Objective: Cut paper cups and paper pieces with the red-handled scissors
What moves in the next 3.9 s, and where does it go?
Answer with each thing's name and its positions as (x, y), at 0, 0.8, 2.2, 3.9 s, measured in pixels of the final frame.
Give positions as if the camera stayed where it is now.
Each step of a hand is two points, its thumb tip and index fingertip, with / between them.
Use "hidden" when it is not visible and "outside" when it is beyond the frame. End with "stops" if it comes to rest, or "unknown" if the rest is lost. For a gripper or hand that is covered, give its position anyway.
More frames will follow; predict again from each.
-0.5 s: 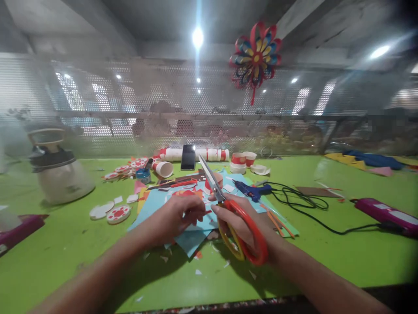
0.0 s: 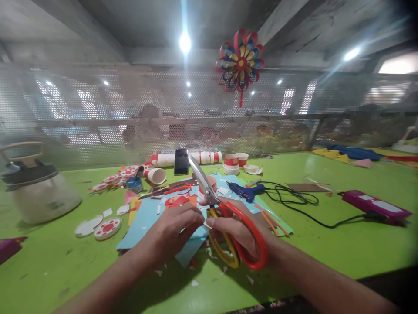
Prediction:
red-handled scissors: (216, 206) (218, 212) (201, 218) hidden
small white and red paper piece: (206, 223) (204, 218) (157, 174) (153, 174)
left hand: (201, 223)/(209, 224) (206, 215)/(207, 220) (158, 170)/(161, 178) (158, 172)/(160, 178)
right hand: (208, 220)/(212, 224) (206, 220)/(203, 202) (191, 233)/(196, 236) unknown

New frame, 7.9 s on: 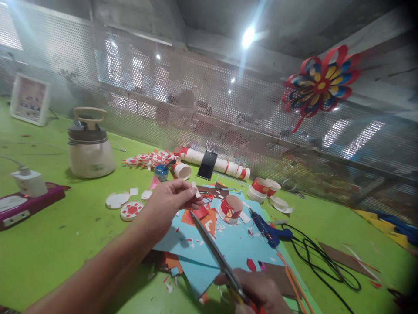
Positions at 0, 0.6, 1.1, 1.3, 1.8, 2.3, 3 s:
red-handled scissors: (232, 278) (234, 262) stops
right hand: (227, 307)/(213, 295) (233, 281)/(218, 266) (232, 280)/(219, 268) (231, 281)/(219, 266) (232, 281)/(219, 266) (232, 279)/(219, 264) (228, 280)/(219, 267)

